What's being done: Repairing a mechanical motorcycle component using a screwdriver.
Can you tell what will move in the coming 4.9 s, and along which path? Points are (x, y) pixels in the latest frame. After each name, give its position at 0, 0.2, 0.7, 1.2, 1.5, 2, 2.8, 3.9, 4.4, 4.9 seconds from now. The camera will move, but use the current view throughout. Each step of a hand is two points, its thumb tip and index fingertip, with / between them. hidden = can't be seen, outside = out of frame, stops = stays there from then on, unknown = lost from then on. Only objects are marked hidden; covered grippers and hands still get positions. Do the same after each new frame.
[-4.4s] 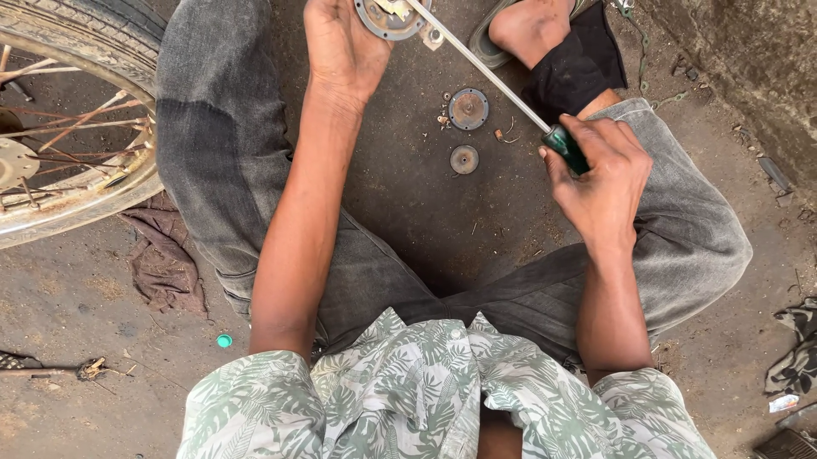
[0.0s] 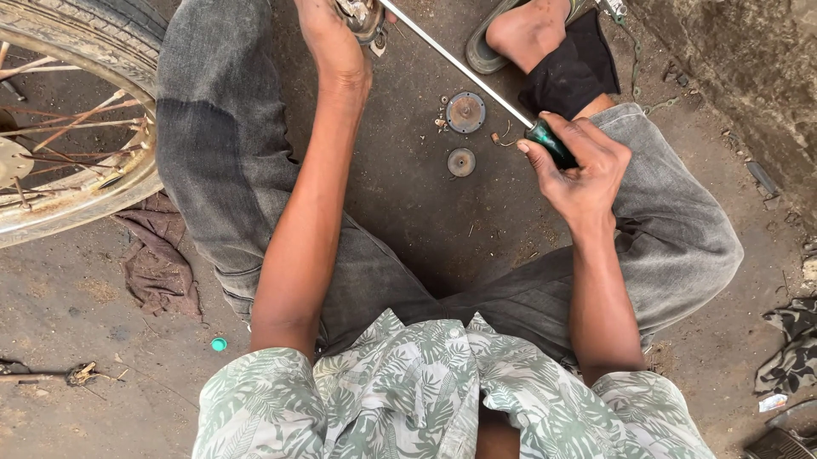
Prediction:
green-handled screwdriver: (483, 84) (482, 83) (484, 85) (493, 87) (498, 87) (502, 88) (507, 90) (462, 88) stops
round metal horn housing with bracket: (361, 15) (360, 18) (361, 18) (362, 23) (362, 28) (368, 22) (377, 37) (352, 15) (352, 18) (344, 18)
left hand: outside outside outside outside outside/(397, 1) outside outside/(408, 20) outside outside/(345, 1) outside
right hand: (520, 143)/(546, 114) (522, 144)/(551, 113) (526, 144)/(551, 113) (535, 147)/(560, 114) (544, 148)/(569, 120) (542, 146)/(569, 121) (567, 147)/(585, 121) (505, 151)/(527, 122) stops

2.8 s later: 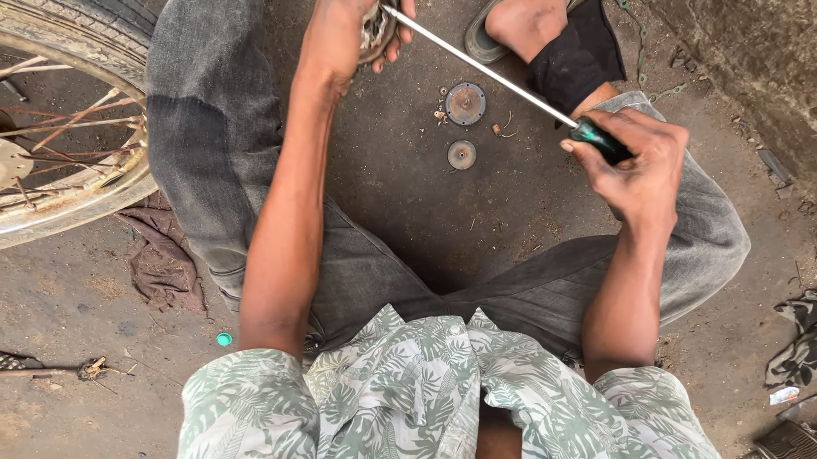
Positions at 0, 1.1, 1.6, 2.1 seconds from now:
green-handled screwdriver: (508, 84) (462, 83) stops
round metal horn housing with bracket: (375, 31) (351, 8) (350, 11) (341, 12)
left hand: outside/(407, 13) outside outside outside
right hand: (570, 142)/(588, 115) (507, 146)/(529, 117) stops

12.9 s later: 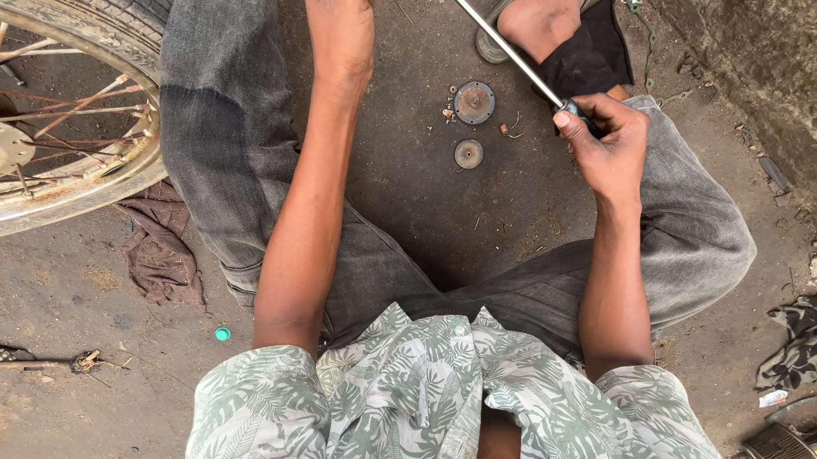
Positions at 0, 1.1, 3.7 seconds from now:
left hand: outside/(357, 9) outside/(362, 12) (398, 21)/(391, 17)
right hand: (556, 114)/(563, 112) (555, 114)/(563, 113) (567, 121)/(588, 113)

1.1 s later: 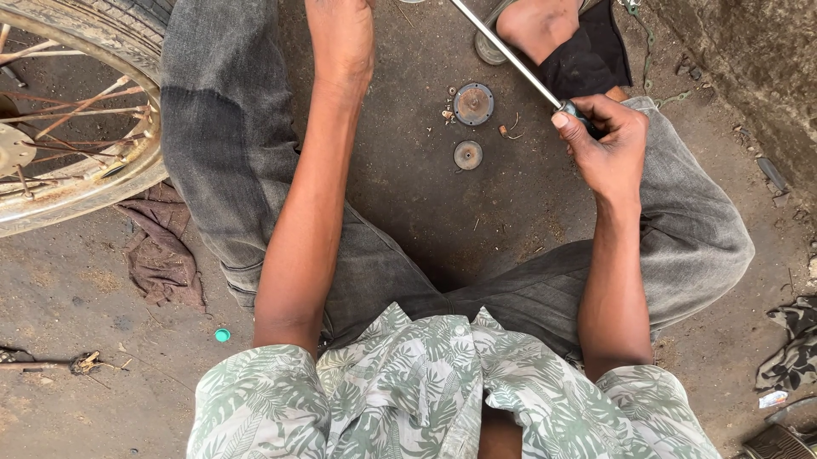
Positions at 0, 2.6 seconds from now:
left hand: outside/(362, 13) (398, 22)/(390, 18)
right hand: (554, 115)/(562, 114) (566, 121)/(587, 114)

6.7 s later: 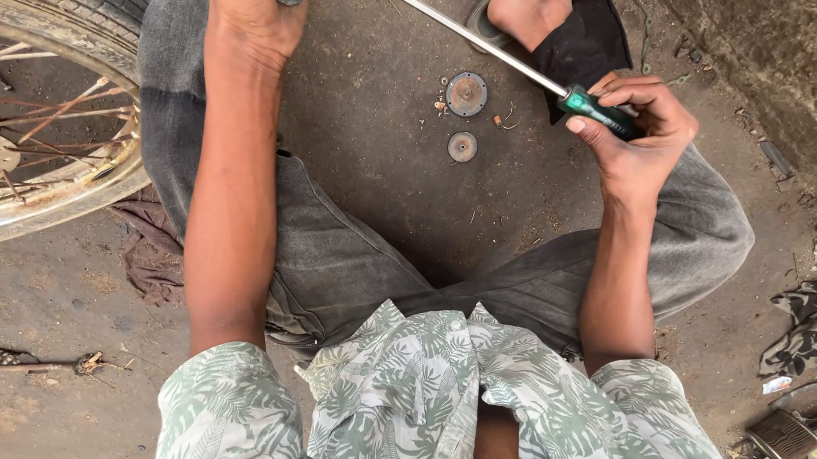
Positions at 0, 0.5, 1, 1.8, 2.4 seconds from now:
green-handled screwdriver: (523, 68) (520, 66) (497, 80) (496, 77) (493, 104)
round metal horn housing with bracket: hidden hidden (373, 7) (380, 11) (408, 16)
right hand: (566, 114)/(604, 100) (562, 113)/(604, 94) (547, 129)/(577, 115) (541, 118)/(556, 112) (519, 133)/(528, 131)

